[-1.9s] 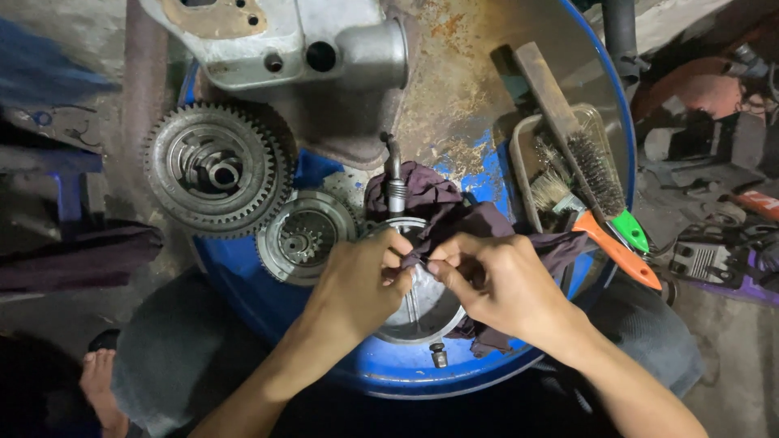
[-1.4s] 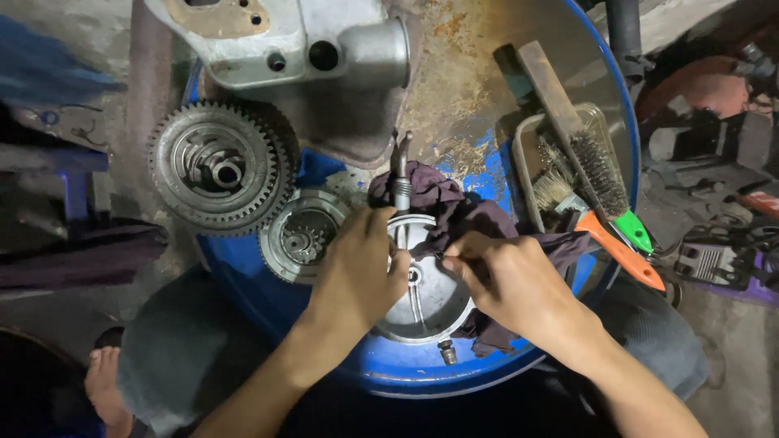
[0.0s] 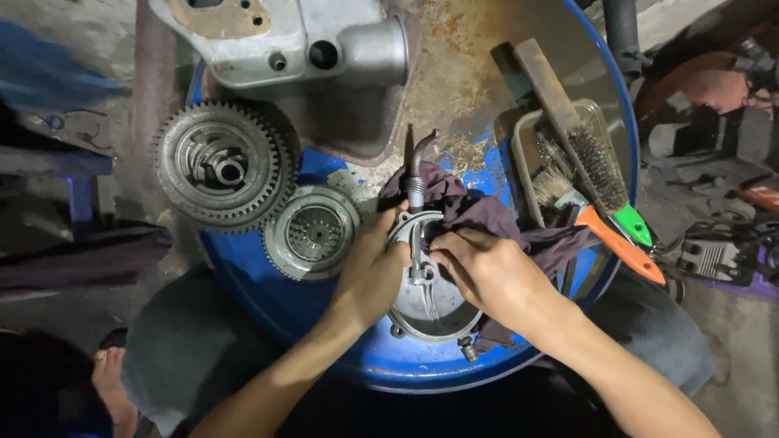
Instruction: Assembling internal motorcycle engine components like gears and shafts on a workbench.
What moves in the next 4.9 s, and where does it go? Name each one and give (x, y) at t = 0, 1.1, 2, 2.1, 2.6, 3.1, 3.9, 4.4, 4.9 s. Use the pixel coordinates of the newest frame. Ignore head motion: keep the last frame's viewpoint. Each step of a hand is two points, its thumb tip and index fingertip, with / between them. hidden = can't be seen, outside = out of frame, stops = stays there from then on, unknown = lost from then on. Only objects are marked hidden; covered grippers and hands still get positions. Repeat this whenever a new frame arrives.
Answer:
left hand: (409, 250)/(412, 201) (412, 262)/(410, 185) (410, 261)/(406, 182) (412, 262)/(408, 183) (412, 261)/(408, 180) (413, 259)/(406, 183) (415, 265)/(408, 186) stops
right hand: (437, 249)/(432, 248) (443, 232)/(440, 233) (454, 247)/(443, 248) (459, 244)/(446, 249) (442, 232)/(437, 234) (438, 236)/(427, 243) (442, 234)/(436, 267) (436, 240)/(432, 270) (435, 243)/(433, 272)

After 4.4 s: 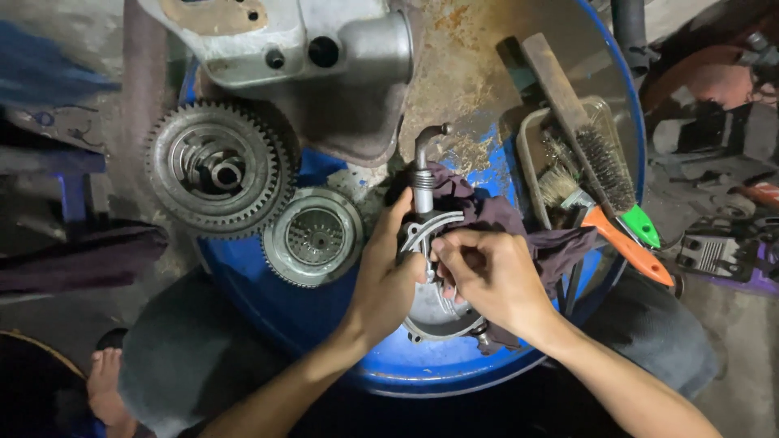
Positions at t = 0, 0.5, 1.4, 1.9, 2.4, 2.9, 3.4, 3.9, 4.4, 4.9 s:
right hand: (441, 244)/(437, 275) (440, 248)/(438, 277) (446, 237)/(447, 273) (438, 248)/(442, 280) (441, 251)/(439, 279) (443, 249)/(440, 280) (446, 249)/(442, 277) (453, 241)/(445, 234) (463, 253)/(448, 256) (465, 251)/(464, 235)

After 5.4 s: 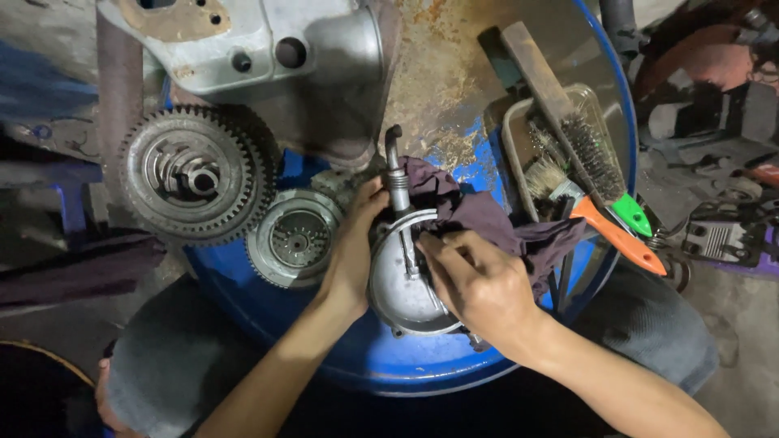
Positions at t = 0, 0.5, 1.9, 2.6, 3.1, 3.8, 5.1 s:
left hand: (384, 194)/(380, 175) (391, 154)/(404, 171) (365, 147)/(412, 174) (370, 148)/(410, 178) (371, 143)/(409, 177) (387, 149)/(394, 149) (393, 164)/(417, 167)
right hand: (434, 246)/(429, 250) (429, 260)/(428, 264) (425, 265)/(424, 264) (424, 254)/(417, 252) (437, 259)/(420, 249) (434, 263)/(420, 237) (438, 257)/(429, 250)

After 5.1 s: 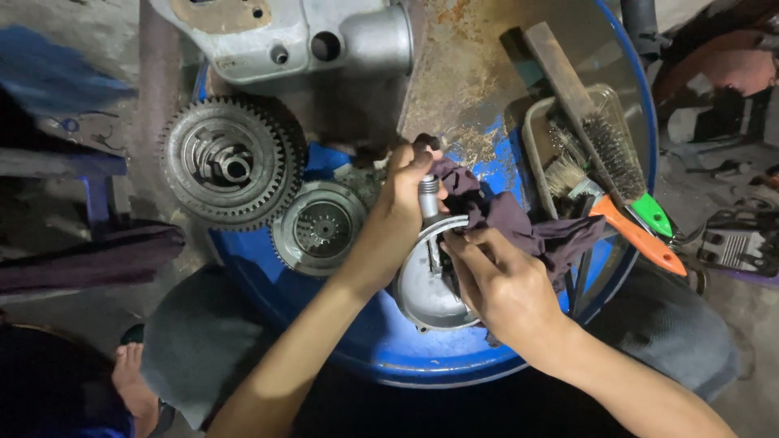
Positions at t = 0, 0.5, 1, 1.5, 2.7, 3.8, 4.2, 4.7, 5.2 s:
round metal clutch cover with lever: (443, 270) (446, 268) (466, 275) (476, 277) (451, 275) (455, 267) stops
dark purple rag: (511, 223) (513, 223) (515, 214) (518, 214) (508, 256) (506, 240) (526, 237) (529, 236) (498, 227)
left hand: (420, 154)/(441, 159) (418, 177)/(434, 140) (468, 213)/(455, 167) (475, 229)/(445, 167) (462, 203)/(466, 169) (434, 163)/(449, 165) (431, 150)/(432, 177) (426, 153)/(437, 148) (445, 177)/(441, 127)
right hand: (458, 249)/(450, 242) (461, 262)/(454, 258) (482, 254)/(478, 246) (489, 260)/(486, 255) (494, 308)/(526, 274) (508, 268)/(542, 267) (505, 239)/(558, 216) (577, 213)/(578, 226) (487, 275)/(479, 261)

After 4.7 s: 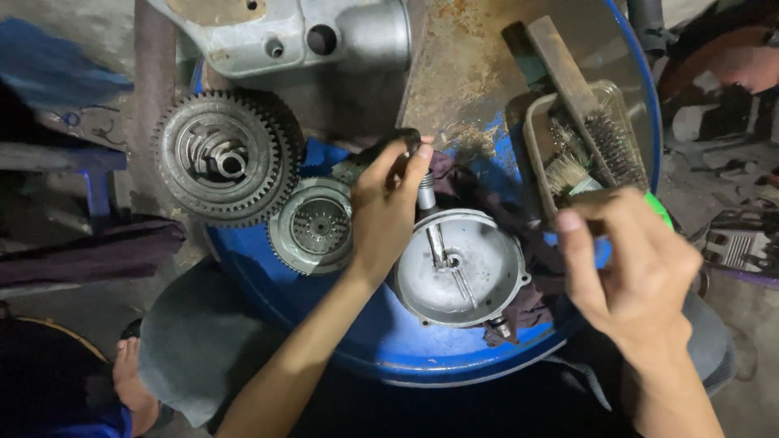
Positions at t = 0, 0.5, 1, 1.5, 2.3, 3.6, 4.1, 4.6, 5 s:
round metal clutch cover with lever: (455, 263) (453, 266) (448, 265) (442, 266) (439, 265) (449, 261) (452, 260) (447, 260) (442, 261)
dark purple rag: (526, 236) (496, 226) (495, 223) (492, 222) (488, 220) (501, 221) (504, 226) (502, 225) (496, 221)
left hand: (423, 151)/(434, 146) (441, 175)/(439, 124) (440, 183)/(429, 123) (439, 186)/(424, 122) (435, 186)/(414, 127) (437, 176)/(422, 114) (438, 172)/(423, 114) (419, 159)/(435, 151) (448, 131)/(428, 160)
right hand: (575, 213)/(576, 226) (484, 275)/(476, 261) (472, 259)/(470, 254) (462, 259)/(462, 247) (464, 258)/(451, 244) (472, 270)/(468, 245) (501, 290)/(490, 270) (471, 261)/(472, 256) (465, 252)/(475, 261)

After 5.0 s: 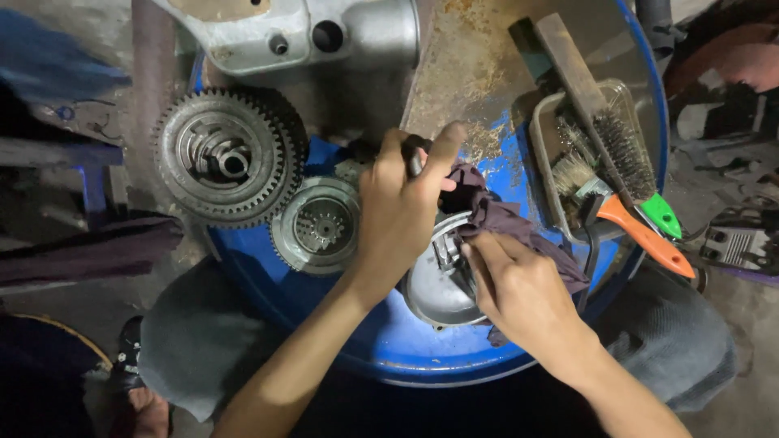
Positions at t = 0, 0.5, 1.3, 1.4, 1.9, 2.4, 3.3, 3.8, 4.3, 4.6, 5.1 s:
left hand: (457, 133)/(434, 162) (394, 137)/(436, 142) (383, 140)/(439, 145) (380, 138)/(436, 145) (376, 141)/(426, 144) (379, 143)/(425, 146) (380, 144)/(424, 145) (390, 151)/(423, 148) (410, 141)/(430, 156) (434, 143)/(436, 160) (434, 143)/(437, 145)
right hand: (470, 254)/(480, 263) (474, 253)/(472, 249) (453, 249)/(456, 246) (453, 249)/(459, 246) (450, 253)/(457, 257) (450, 253)/(457, 261) (458, 254)/(467, 267) (456, 251)/(465, 265) (457, 247)/(462, 255) (455, 245)/(462, 250) (464, 251)/(463, 254)

